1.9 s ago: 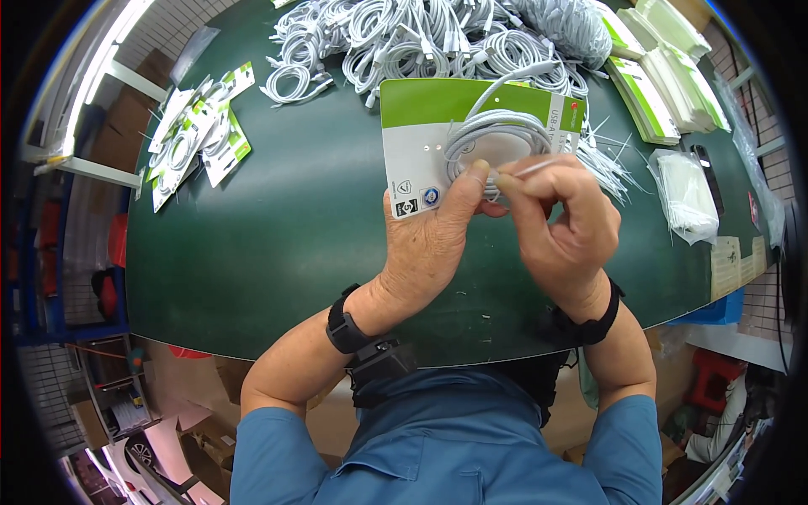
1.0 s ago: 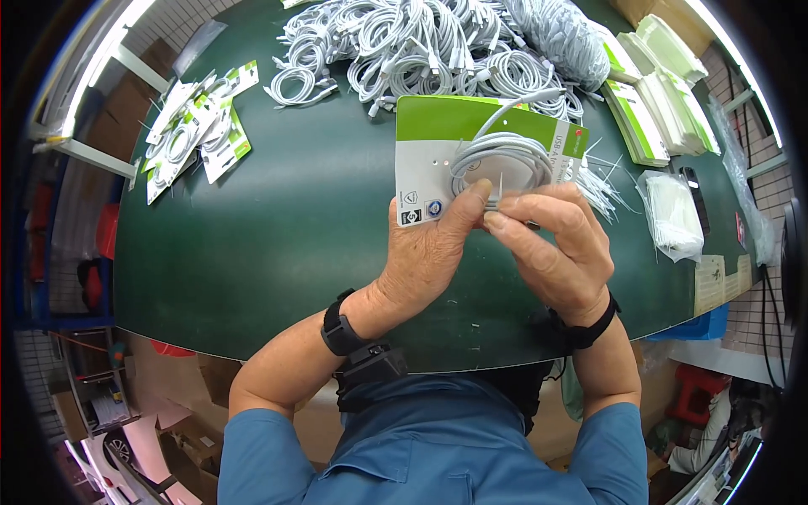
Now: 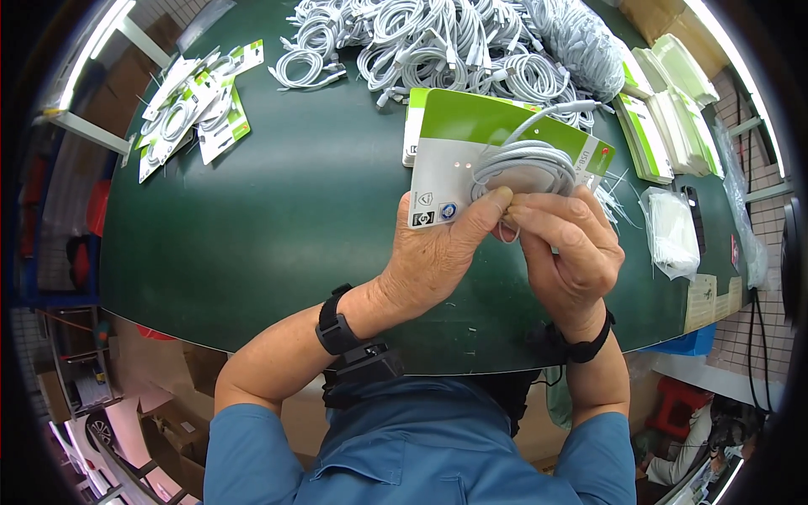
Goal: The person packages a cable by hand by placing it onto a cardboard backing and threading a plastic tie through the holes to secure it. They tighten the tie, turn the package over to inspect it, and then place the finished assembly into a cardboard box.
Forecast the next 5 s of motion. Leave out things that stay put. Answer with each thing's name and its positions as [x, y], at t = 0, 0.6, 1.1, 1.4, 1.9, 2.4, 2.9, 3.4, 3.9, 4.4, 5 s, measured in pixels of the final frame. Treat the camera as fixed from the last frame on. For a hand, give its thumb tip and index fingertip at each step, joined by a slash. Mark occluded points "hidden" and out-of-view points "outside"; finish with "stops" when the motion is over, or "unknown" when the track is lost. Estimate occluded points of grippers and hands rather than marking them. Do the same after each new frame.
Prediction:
green and white backing card: [505, 164] [501, 179] [504, 159] [516, 187] [515, 214] [518, 230] [518, 216] [477, 260] [471, 189] [470, 204] [472, 220]
coiled white USB cable: [521, 179] [509, 186] [511, 173] [522, 202] [518, 234] [518, 251] [510, 231] [460, 283] [450, 205] [459, 213] [468, 224]
white zip tie: [506, 235] [495, 239] [497, 215] [494, 242] [488, 257] [499, 258] [500, 251] [501, 243] hidden hidden hidden
left hand: [500, 191]/[505, 187] [484, 204]/[500, 194] [489, 184]/[492, 174] [506, 213]/[506, 184] [496, 236]/[505, 200] [501, 249]/[513, 211] [498, 231]/[511, 198] [479, 254]/[478, 234] [451, 203]/[459, 181] [417, 211]/[397, 145] [442, 219]/[464, 183]
right hand: [516, 217]/[519, 213] [510, 225]/[508, 217] [630, 172]/[642, 156] [563, 185]/[546, 172] [537, 254]/[524, 232] [521, 197]/[527, 194] [516, 187]/[519, 190] [531, 227]/[537, 232] [545, 193]/[543, 179] [523, 200]/[520, 182] [492, 217]/[498, 196]

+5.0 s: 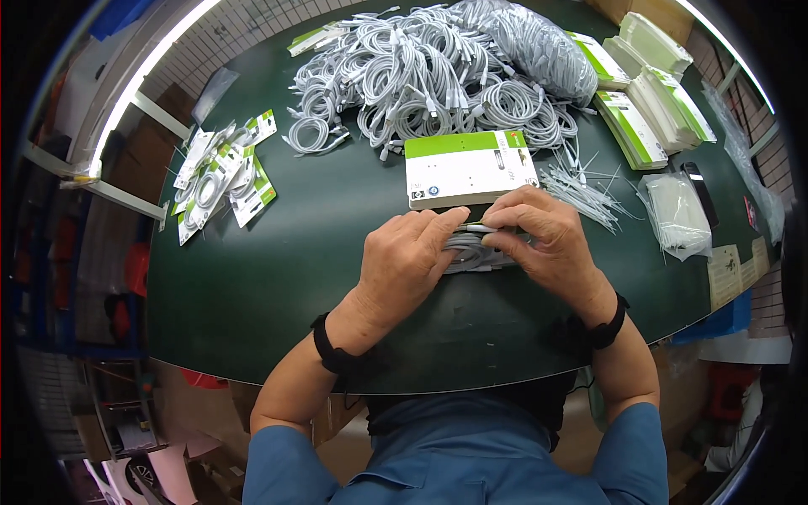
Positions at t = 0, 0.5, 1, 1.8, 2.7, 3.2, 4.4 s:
green and white backing card: [473, 246] [472, 252] [472, 249] [482, 255] [504, 260] [510, 265] [520, 277]
coiled white USB cable: [470, 250] [465, 256] [467, 255] [474, 266] [498, 269] [499, 273] [510, 283]
white zip tie: hidden hidden hidden [476, 234] [501, 237] [499, 241] hidden
white zip tie: hidden hidden hidden hidden [574, 190] [574, 159] [504, 225]
left hand: [450, 249]/[460, 215] [451, 253]/[455, 233] [448, 249]/[452, 237] [446, 260]/[457, 253] [473, 262]/[484, 255] [472, 268]/[483, 259] [481, 278]/[491, 271]
right hand: [490, 240]/[489, 221] [492, 239]/[499, 227] [495, 246]/[499, 234] [574, 204]/[579, 197] [576, 192]/[581, 191] [580, 165]/[581, 167] [497, 225]/[501, 229]

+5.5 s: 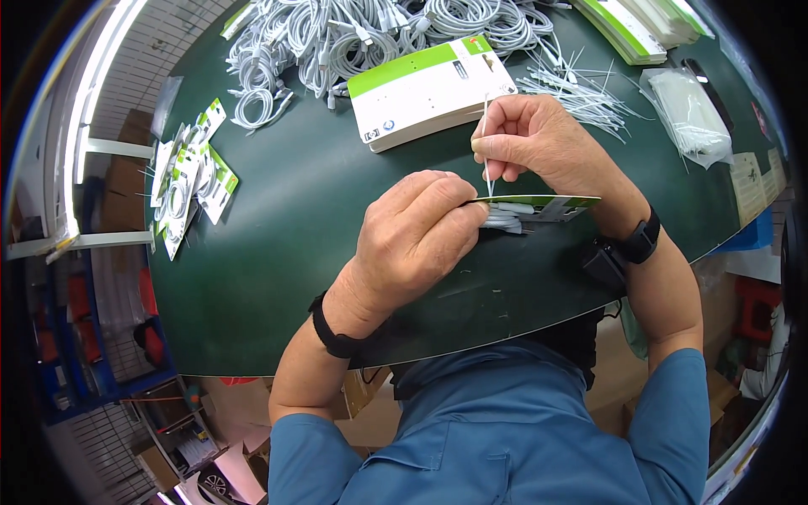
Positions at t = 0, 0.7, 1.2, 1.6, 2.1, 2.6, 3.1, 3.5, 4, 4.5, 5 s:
green and white backing card: hidden [516, 214] [513, 209] [499, 207] [485, 209] [482, 213] [489, 217] [494, 221] [496, 223] [498, 223] [491, 224]
coiled white USB cable: hidden [509, 221] [511, 219] [489, 221] [481, 213] [479, 212] [483, 215] [489, 221] [492, 224] [495, 224] [486, 225]
white zip tie: [486, 145] [518, 253] [528, 231] [494, 157] [473, 151] [472, 145] [467, 167] stops
right hand: [476, 146]/[480, 151] [481, 168]/[477, 184] [486, 167]/[483, 169] [530, 106]/[519, 94] [498, 187]/[472, 146] [485, 178]/[467, 151] [464, 159]/[469, 151] [461, 149]/[464, 142] [456, 145]/[464, 140] [456, 139]/[467, 134] [467, 159]/[448, 143]

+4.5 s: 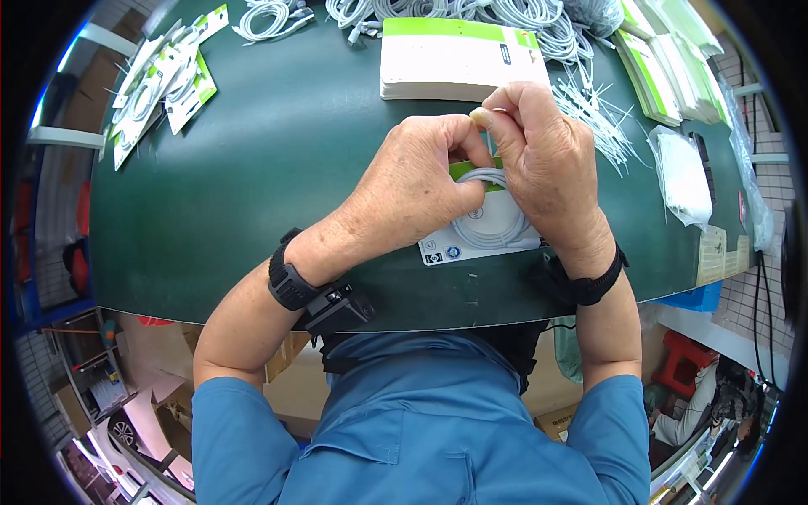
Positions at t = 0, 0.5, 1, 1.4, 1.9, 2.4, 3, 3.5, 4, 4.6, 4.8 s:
green and white backing card: [494, 208] [487, 207] [485, 196] [477, 191] [472, 190] [474, 196] [484, 174] [505, 180] [506, 193] [503, 206] [498, 209]
coiled white USB cable: [490, 208] [482, 207] [474, 197] [474, 193] [465, 191] [468, 196] [467, 180] [473, 188] [478, 199] [478, 206] [480, 211]
white zip tie: hidden hidden hidden hidden hidden hidden [486, 219] [495, 233] [491, 241] hidden hidden
white zip tie: [489, 141] [495, 141] [488, 162] [495, 158] [488, 160] [482, 159] [466, 150] [467, 155] [478, 172] [492, 150] [481, 150]
left hand: [472, 186]/[478, 172] [470, 178]/[475, 160] [462, 171]/[479, 160] [455, 166]/[472, 155] [448, 164]/[466, 152] [452, 171]/[470, 159] [445, 155]/[463, 143] [451, 162]/[470, 140] [442, 175]/[471, 159] [453, 196]/[495, 166] [464, 215]/[497, 178]
right hand: [483, 113]/[498, 112] [495, 135]/[484, 113] [502, 202]/[484, 190] [500, 183]/[492, 166] [496, 187]/[492, 183] [491, 191]/[485, 182] [591, 105]/[602, 84] [566, 143]/[505, 137] [493, 187]/[487, 161] [504, 137]/[513, 132] [498, 144]/[505, 139]

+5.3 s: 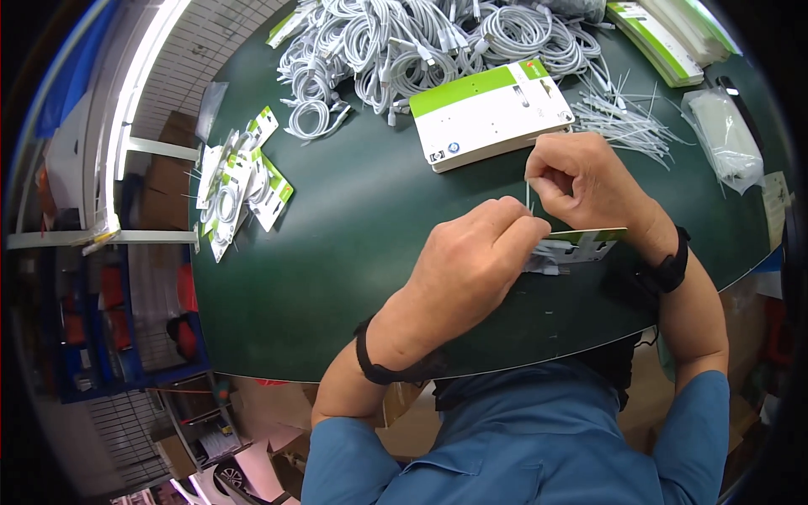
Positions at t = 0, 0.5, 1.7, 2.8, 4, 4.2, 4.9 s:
green and white backing card: [555, 246] [488, 167] [503, 174] [523, 141] [523, 180] [525, 183] [503, 173]
coiled white USB cable: [543, 259] [481, 198] [505, 209] [512, 173] [524, 189] [522, 192] [515, 180]
white zip tie: [528, 196] hidden hidden hidden hidden hidden [543, 180]
left hand: [516, 249]/[536, 226] [464, 177]/[442, 132] [503, 181]/[506, 159] [509, 196]/[485, 150] [515, 179]/[507, 147] [523, 177]/[513, 145] [495, 168]/[489, 144]
right hand: [545, 177]/[542, 176] [515, 173]/[501, 156] [511, 185]/[498, 158] [543, 134]/[547, 73] [537, 169]/[531, 138] [532, 174]/[524, 149] [594, 121]/[590, 105]

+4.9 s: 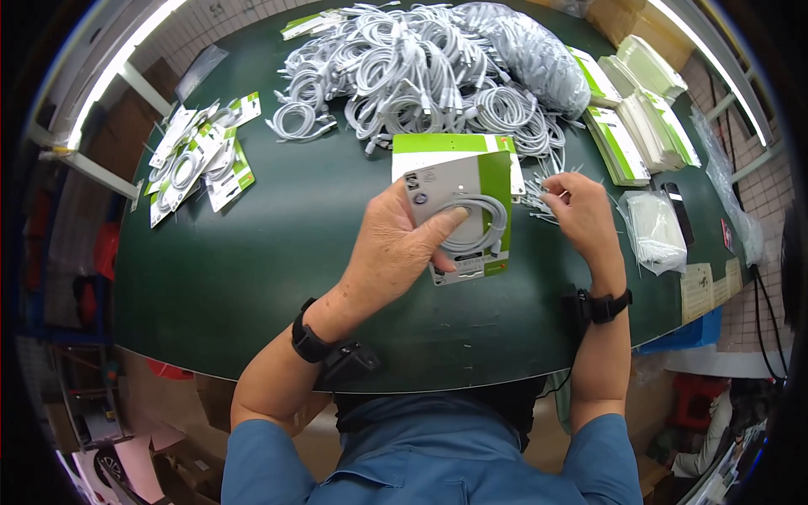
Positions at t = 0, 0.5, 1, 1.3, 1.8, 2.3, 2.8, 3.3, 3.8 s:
green and white backing card: [462, 217] [448, 201] [448, 193] [417, 170] [433, 183] [439, 194] stops
coiled white USB cable: [470, 225] [457, 214] [457, 208] [440, 188] hidden hidden hidden hidden hidden
white zip tie: [494, 230] [489, 223] [485, 215] [441, 187] [355, 139] [370, 144] [380, 153] [382, 163] [385, 157]
white zip tie: hidden hidden hidden hidden [548, 186] [548, 223] [532, 229] [564, 228] [552, 223]
left hand: [458, 211]/[456, 191] [431, 197]/[430, 177] [441, 197]/[439, 171] [408, 197]/[412, 167] [431, 209]/[420, 172] [445, 224]/[446, 190] [449, 228]/[450, 198] [451, 237]/[453, 208] [449, 235]/[454, 205]
right hand: [542, 196]/[542, 182] [542, 203]/[545, 196] [550, 190]/[552, 189] [554, 181]/[560, 180] [552, 181]/[554, 179] [567, 166]/[563, 159] [544, 173]/[532, 170] [556, 193]/[547, 174] [532, 201]/[530, 194]

